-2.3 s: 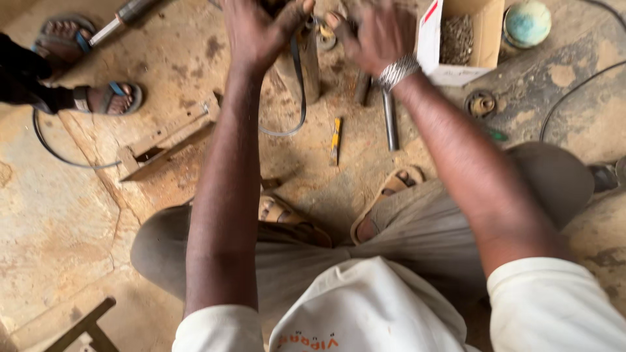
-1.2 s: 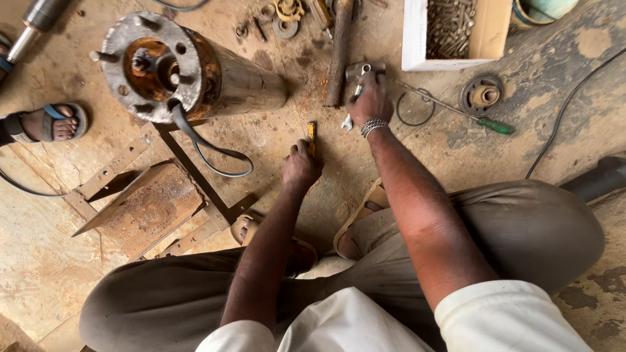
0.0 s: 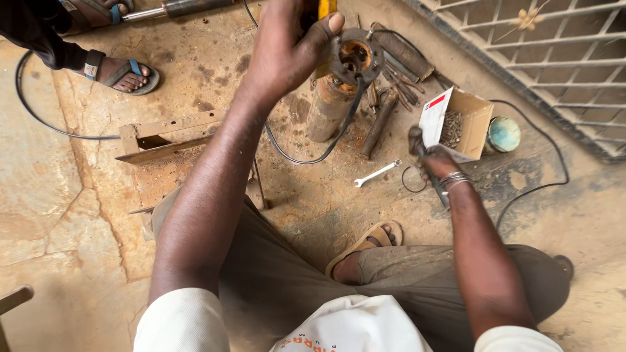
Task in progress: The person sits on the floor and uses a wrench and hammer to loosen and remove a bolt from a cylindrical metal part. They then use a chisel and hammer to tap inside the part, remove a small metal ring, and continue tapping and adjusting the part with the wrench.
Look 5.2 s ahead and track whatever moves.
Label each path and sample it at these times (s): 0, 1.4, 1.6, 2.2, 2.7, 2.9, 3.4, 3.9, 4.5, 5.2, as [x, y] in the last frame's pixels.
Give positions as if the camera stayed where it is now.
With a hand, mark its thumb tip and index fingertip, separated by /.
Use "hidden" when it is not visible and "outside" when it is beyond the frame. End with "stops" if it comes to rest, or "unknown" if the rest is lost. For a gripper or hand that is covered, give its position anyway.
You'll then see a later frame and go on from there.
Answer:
metal-handled hammer: [428, 164] [453, 73] [475, 19] outside [539, 5] outside outside outside outside outside
yellow chisel: [326, 20] [374, 12] [362, 8] outside outside outside outside [408, 0] [408, 2] [417, 20]
left hand: [340, 24]/outside [362, 34]/outside [356, 37]/outside [353, 5]/outside [353, 20]/outside [353, 23]/outside [385, 2]/outside [399, 21]/outside [402, 22]/outside [400, 43]/outside
right hand: [414, 160]/[419, 156] [441, 85]/[477, 26] [461, 6]/outside outside outside outside outside outside outside outside

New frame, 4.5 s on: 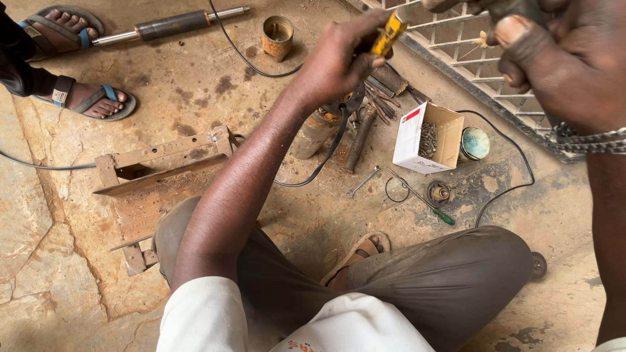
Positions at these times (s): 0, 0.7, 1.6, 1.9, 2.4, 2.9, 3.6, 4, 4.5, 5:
silver combination wrench: [364, 182] [364, 182] [364, 182] [364, 182] [374, 176] [377, 183] [359, 128] [366, 113] [371, 111] [358, 125]
metal-handled hammer: [514, 15] [625, 79] [405, 165] [392, 185] [411, 186] [412, 203] stops
yellow chisel: [387, 36] [396, 52] [394, 159] [354, 202] [391, 209] stops
left hand: [385, 57]/[396, 16] [383, 76]/[403, 33] [387, 170]/[394, 157] [375, 211]/[367, 205] [375, 197]/[368, 189] [371, 203]/[361, 198] [361, 95]/[351, 58] [357, 105]/[340, 65] [365, 97]/[329, 53] unknown
right hand: [504, 16]/[504, 4] [579, 3]/outside [395, 149]/[415, 106] [390, 197]/[391, 168] [398, 195]/[413, 180] [363, 185]/[371, 190] [358, 129]/[357, 127] [360, 121]/[369, 112] [385, 125]/[389, 115] [378, 138]/[390, 132]

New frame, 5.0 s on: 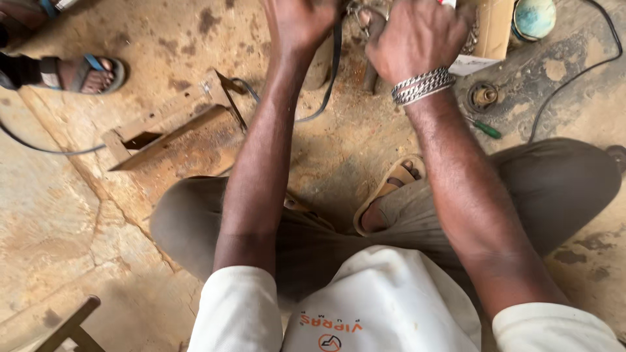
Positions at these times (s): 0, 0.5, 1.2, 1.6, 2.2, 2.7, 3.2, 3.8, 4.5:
silver combination wrench: [362, 20] [389, 39] [357, 68] [361, 84] [333, 74] [359, 49] outside outside outside
right hand: [392, 32]/[408, 19] [381, 43]/[380, 61] [358, 63]/[348, 78] [354, 76]/[346, 81] [337, 86]/[330, 92] [364, 61]/[354, 64] outside outside [398, 0]/outside

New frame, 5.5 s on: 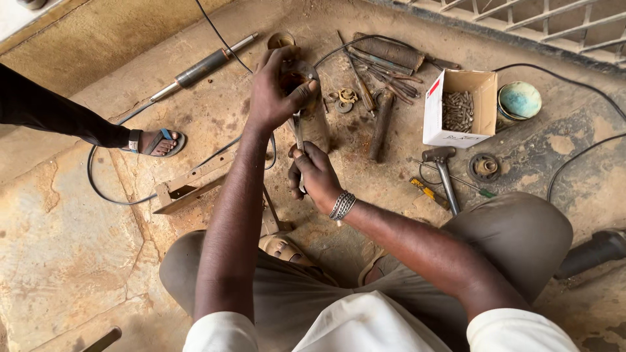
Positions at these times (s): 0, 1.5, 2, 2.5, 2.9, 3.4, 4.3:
silver combination wrench: [299, 149] [340, 73] [352, 87] [365, 102] [344, 106] [323, 120] [360, 97]
rusty cylindrical metal housing with cable: [307, 106] [302, 108] [300, 103] [299, 97] [297, 92] [300, 90] [305, 110]
left hand: [321, 88]/[299, 44] [323, 77]/[296, 64] unknown
right hand: [299, 151]/[293, 158] [341, 75]/[369, 70] unknown

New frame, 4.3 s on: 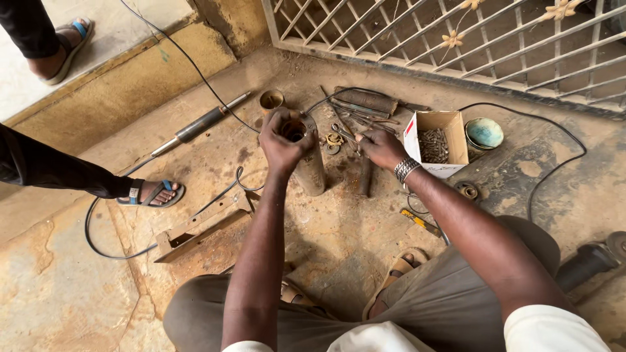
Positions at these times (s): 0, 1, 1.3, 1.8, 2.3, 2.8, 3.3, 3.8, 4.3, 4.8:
silver combination wrench: [350, 138] [333, 113] [344, 114] [337, 148] [342, 129] [341, 123] [350, 129] [345, 164] [349, 132] [339, 117]
rusty cylindrical metal housing with cable: [303, 152] [310, 140] [308, 141] [313, 149] [309, 144] [309, 147] [304, 136] [308, 144] stops
left hand: [310, 127]/[298, 110] [314, 121]/[289, 108] [311, 115]/[286, 109] [314, 118]/[298, 113] [323, 116]/[291, 105] [322, 118]/[286, 103] [314, 123]/[285, 112] [324, 122]/[287, 107] stops
right hand: [354, 137]/[358, 148] [332, 118]/[338, 111] [359, 112]/[366, 104] [337, 166]/[344, 143] [352, 128]/[357, 133] [352, 120]/[357, 122] [363, 132]/[356, 141] [340, 150]/[334, 160] [356, 130]/[359, 142] [346, 114]/[351, 109]

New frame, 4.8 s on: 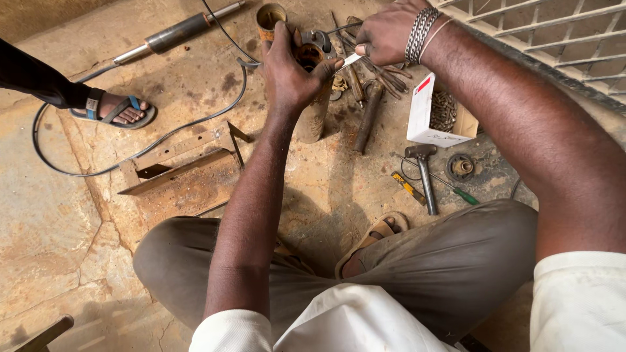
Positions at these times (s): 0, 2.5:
left hand: [343, 65]/[298, 35] [339, 59]/[309, 44]
right hand: [364, 55]/[370, 50] [357, 74]/[376, 52]

